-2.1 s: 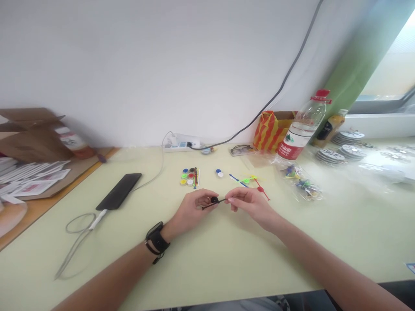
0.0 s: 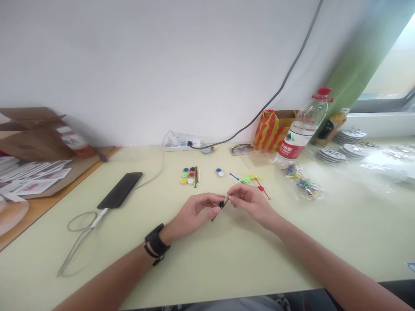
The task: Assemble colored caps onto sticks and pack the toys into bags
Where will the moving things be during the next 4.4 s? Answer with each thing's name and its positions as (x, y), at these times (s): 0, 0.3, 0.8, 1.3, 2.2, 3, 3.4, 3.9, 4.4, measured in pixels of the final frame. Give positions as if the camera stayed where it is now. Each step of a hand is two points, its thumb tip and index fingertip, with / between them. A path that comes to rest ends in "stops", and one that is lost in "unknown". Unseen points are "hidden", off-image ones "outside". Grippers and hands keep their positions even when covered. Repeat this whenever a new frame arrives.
black plastic spinner arrow stick: (220, 209) (223, 205) (222, 202) (224, 203) (221, 199) (219, 197) (215, 192) (213, 191) (211, 189)
black round cap: (221, 205) (221, 203) (219, 200) (221, 202) (218, 198) (216, 196) (214, 191) (212, 191) (210, 188)
left hand: (221, 211)/(226, 203) (221, 208)/(221, 201) (219, 204)/(218, 200) (220, 206)/(219, 201) (218, 203)/(217, 198) (217, 199)/(215, 196) (214, 194)/(211, 193) (211, 189)/(210, 190) (208, 187)/(208, 187)
right hand: (229, 198)/(229, 196) (232, 195)/(230, 190) (233, 198)/(244, 222) (225, 206)/(227, 200) (229, 197)/(234, 205) (232, 201)/(246, 223) (229, 196)/(231, 204) (239, 193)/(236, 184) (237, 192)/(237, 182)

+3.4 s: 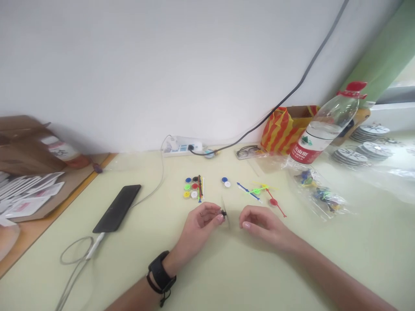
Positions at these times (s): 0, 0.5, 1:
left hand: (224, 218)/(220, 213) (220, 211)/(218, 209) (216, 209)/(216, 206)
right hand: (242, 223)/(244, 229) (250, 209)/(247, 197) (248, 208)/(246, 195)

